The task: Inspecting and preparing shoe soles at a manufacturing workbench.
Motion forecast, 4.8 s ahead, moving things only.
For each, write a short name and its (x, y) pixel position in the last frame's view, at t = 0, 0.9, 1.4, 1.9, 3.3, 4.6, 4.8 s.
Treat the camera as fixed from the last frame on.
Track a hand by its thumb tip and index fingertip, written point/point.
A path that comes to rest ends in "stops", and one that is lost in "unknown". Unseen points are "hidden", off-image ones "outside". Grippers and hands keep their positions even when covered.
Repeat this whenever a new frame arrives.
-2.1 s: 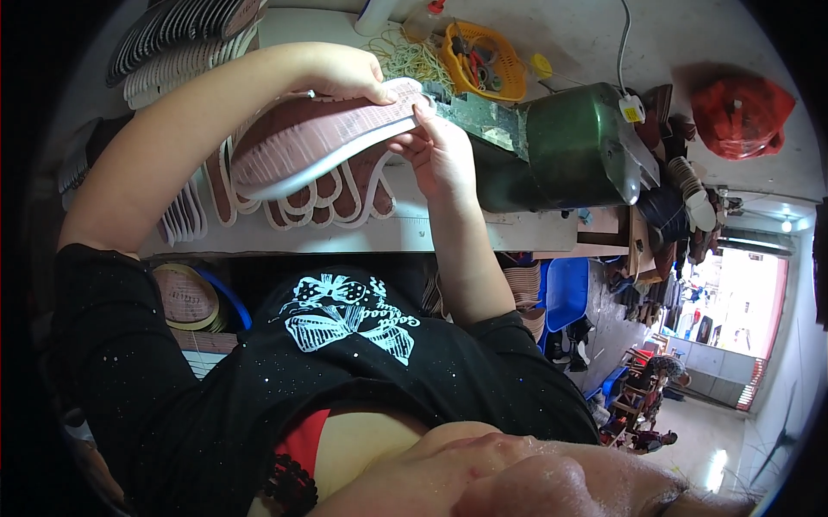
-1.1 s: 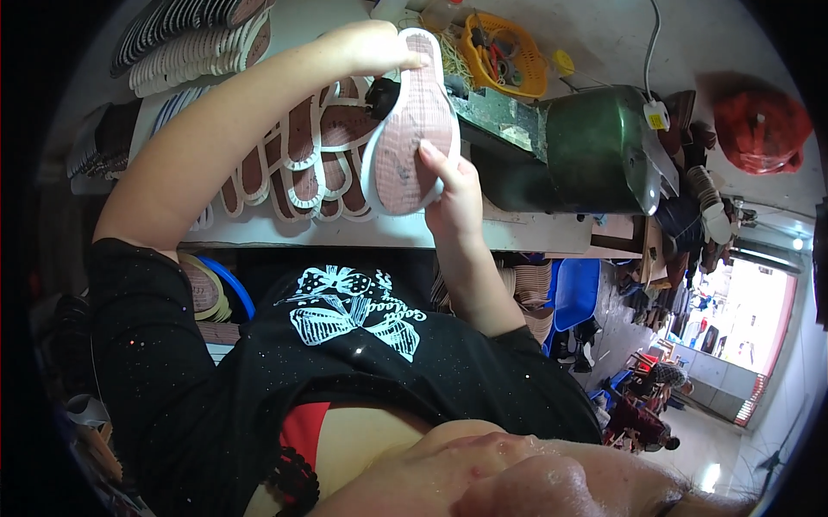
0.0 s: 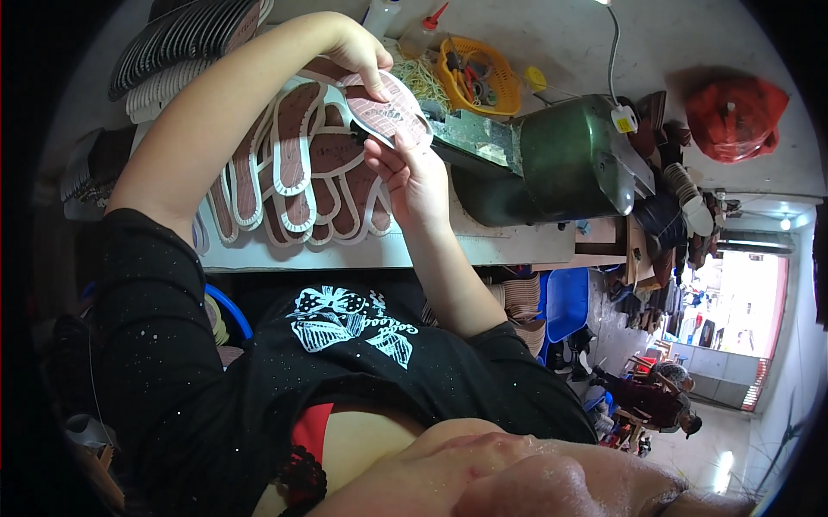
pinkish-brown shoe sole with white edging: (373, 101) (353, 168) (393, 158) (393, 125) (296, 145) stops
pinkish-brown shoe sole with white edging: hidden hidden hidden hidden (396, 203) (386, 156) (398, 143)
left hand: (379, 105)/(376, 88) (392, 135)/(363, 144) (397, 128)/(372, 145) (397, 83)/(372, 104) (413, 148)/(408, 128) (391, 104)/(377, 93) (403, 94)/(375, 82)
right hand: (410, 131)/(391, 123) (419, 128)/(400, 133) (402, 154)/(388, 149) (405, 145)/(385, 149) (413, 172)/(402, 140) (405, 131)/(398, 155) (419, 126)/(402, 136)

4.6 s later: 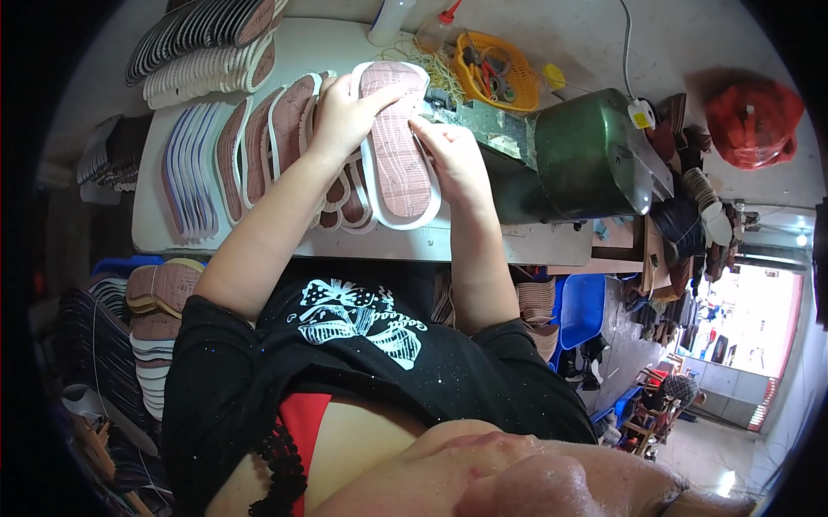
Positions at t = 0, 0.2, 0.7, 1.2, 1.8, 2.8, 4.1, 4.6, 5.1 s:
pinkish-brown shoe sole with white edging: (396, 145) (409, 133) (406, 113) (389, 96) (341, 108) (384, 179) (377, 103) (363, 87) (343, 95)
left hand: (402, 93)/(390, 83) (415, 84)/(389, 73) (403, 59)/(373, 61) (408, 86)/(402, 83) (392, 96)/(369, 95) (408, 111)/(386, 135) (404, 81)/(405, 44) (384, 84)/(370, 81) (374, 91)/(363, 90)
right hand: (415, 120)/(408, 143) (430, 115)/(414, 125) (416, 152)/(390, 155) (418, 113)/(390, 112) (430, 108)/(402, 109) (415, 140)/(404, 144) (398, 127)/(383, 118) (409, 117)/(388, 113) (423, 113)/(395, 114)

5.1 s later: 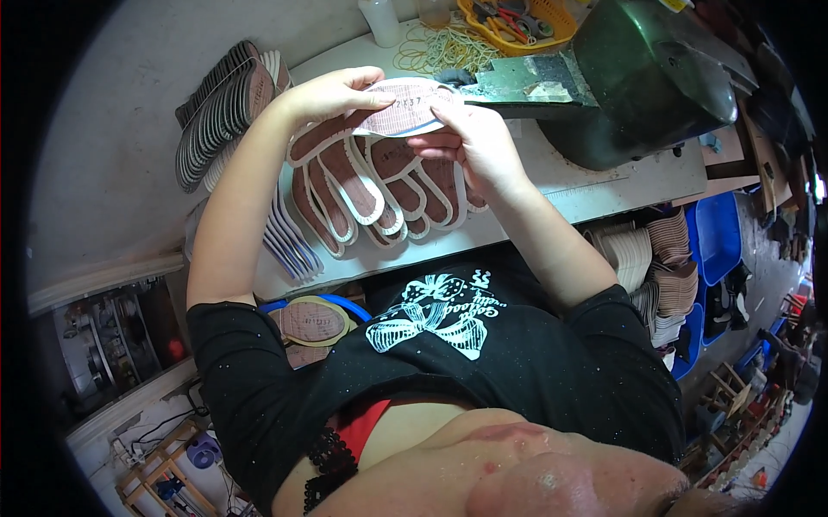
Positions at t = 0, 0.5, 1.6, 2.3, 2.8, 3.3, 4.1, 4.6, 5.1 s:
pinkish-brown shoe sole with white edging: (373, 115) (366, 140) (436, 123) (322, 123) (339, 170) stops
pinkish-brown shoe sole with white edging: hidden hidden hidden hidden (280, 248) (244, 228) (426, 145) (437, 182) (405, 146)
left hand: (392, 101)/(386, 103) (391, 111)/(377, 122) (420, 105)/(407, 129) (268, 107)/(279, 129) (252, 201)/(250, 214) (244, 214)/(211, 189) (382, 116)/(375, 96) (382, 126)/(405, 103) (400, 137)/(361, 108)
right hand: (442, 102)/(421, 113) (435, 99)/(420, 111) (485, 150)/(473, 173) (565, 205)/(556, 224) (567, 264)/(584, 268) (409, 252)/(416, 251) (435, 189)/(435, 152) (425, 146)/(402, 121) (418, 159)/(423, 159)

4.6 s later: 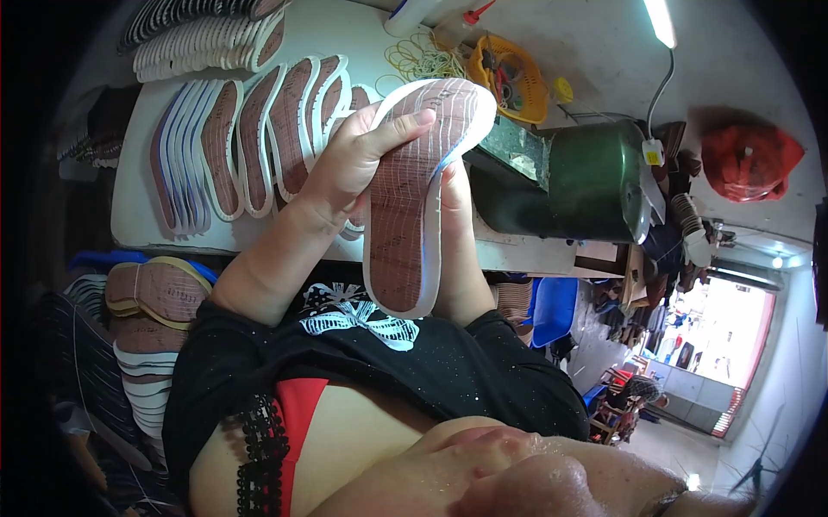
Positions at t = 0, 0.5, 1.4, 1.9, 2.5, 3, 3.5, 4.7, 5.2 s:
pinkish-brown shoe sole with white edging: (411, 191) (394, 139) (410, 146) (433, 144) (441, 121) (430, 104) (413, 96) (355, 115) (361, 161)
left hand: (426, 114)/(442, 106) (427, 135)/(395, 77) (413, 92)/(400, 76) (440, 86)/(406, 73) (433, 65)/(389, 57) (433, 100)/(448, 77) (435, 103)/(425, 84) (427, 111)/(395, 117) (436, 124)/(401, 137)
right hand: (455, 161)/(421, 117) (413, 161)/(414, 163) (436, 138)/(423, 148) (461, 131)/(445, 134) (465, 161)/(442, 161) (453, 122)/(428, 116) (456, 130)/(424, 114) (459, 126)/(426, 127) (460, 128)/(433, 132)

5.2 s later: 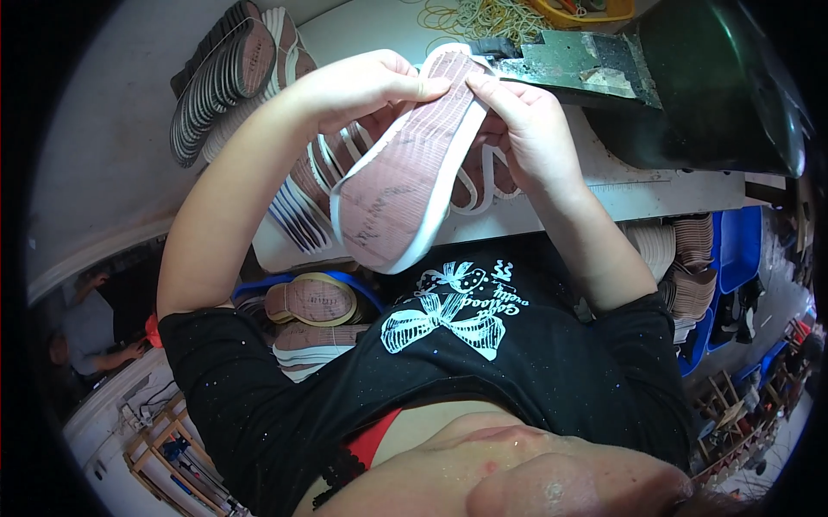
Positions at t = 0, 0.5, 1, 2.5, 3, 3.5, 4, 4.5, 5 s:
pinkish-brown shoe sole with white edging: (414, 158) (479, 130) (447, 93) (382, 114) (461, 145) (472, 127) (455, 153) (470, 176) (461, 180)
left hand: (456, 89)/(433, 120) (463, 53)/(419, 98) (456, 64)/(453, 55) (431, 79)/(408, 83) (461, 88)/(446, 116) (451, 93)/(431, 119) (463, 149)/(472, 122) (494, 209)/(499, 188) (475, 211)/(480, 187)
right hand: (480, 81)/(459, 98) (497, 166)/(488, 165) (474, 90)/(461, 109) (480, 75)/(453, 85) (463, 131)/(458, 108) (481, 129)/(466, 132) (497, 177)/(491, 158) (525, 202)/(530, 192) (516, 197)/(521, 189)

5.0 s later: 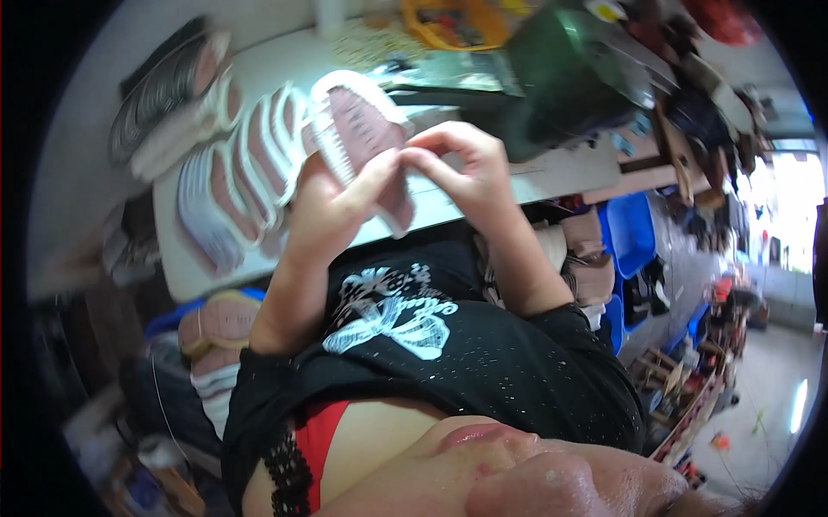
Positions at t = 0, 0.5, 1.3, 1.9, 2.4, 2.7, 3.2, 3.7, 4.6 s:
pinkish-brown shoe sole with white edging: (369, 145) (369, 158) (382, 150) (391, 158) (323, 170) (333, 169) (314, 178) (295, 176) (290, 194)
left hand: (383, 160)/(384, 148) (368, 147)/(362, 125) (378, 145)/(369, 118) (380, 137)/(360, 109) unknown
right hand: (411, 156)/(414, 151) (409, 152)/(415, 157) (426, 155)/(428, 152) (424, 178)/(430, 162) (378, 257)/(374, 235) (382, 267)/(377, 248) (373, 272)/(368, 258) (358, 272)/(356, 258) (351, 283)/(350, 270)

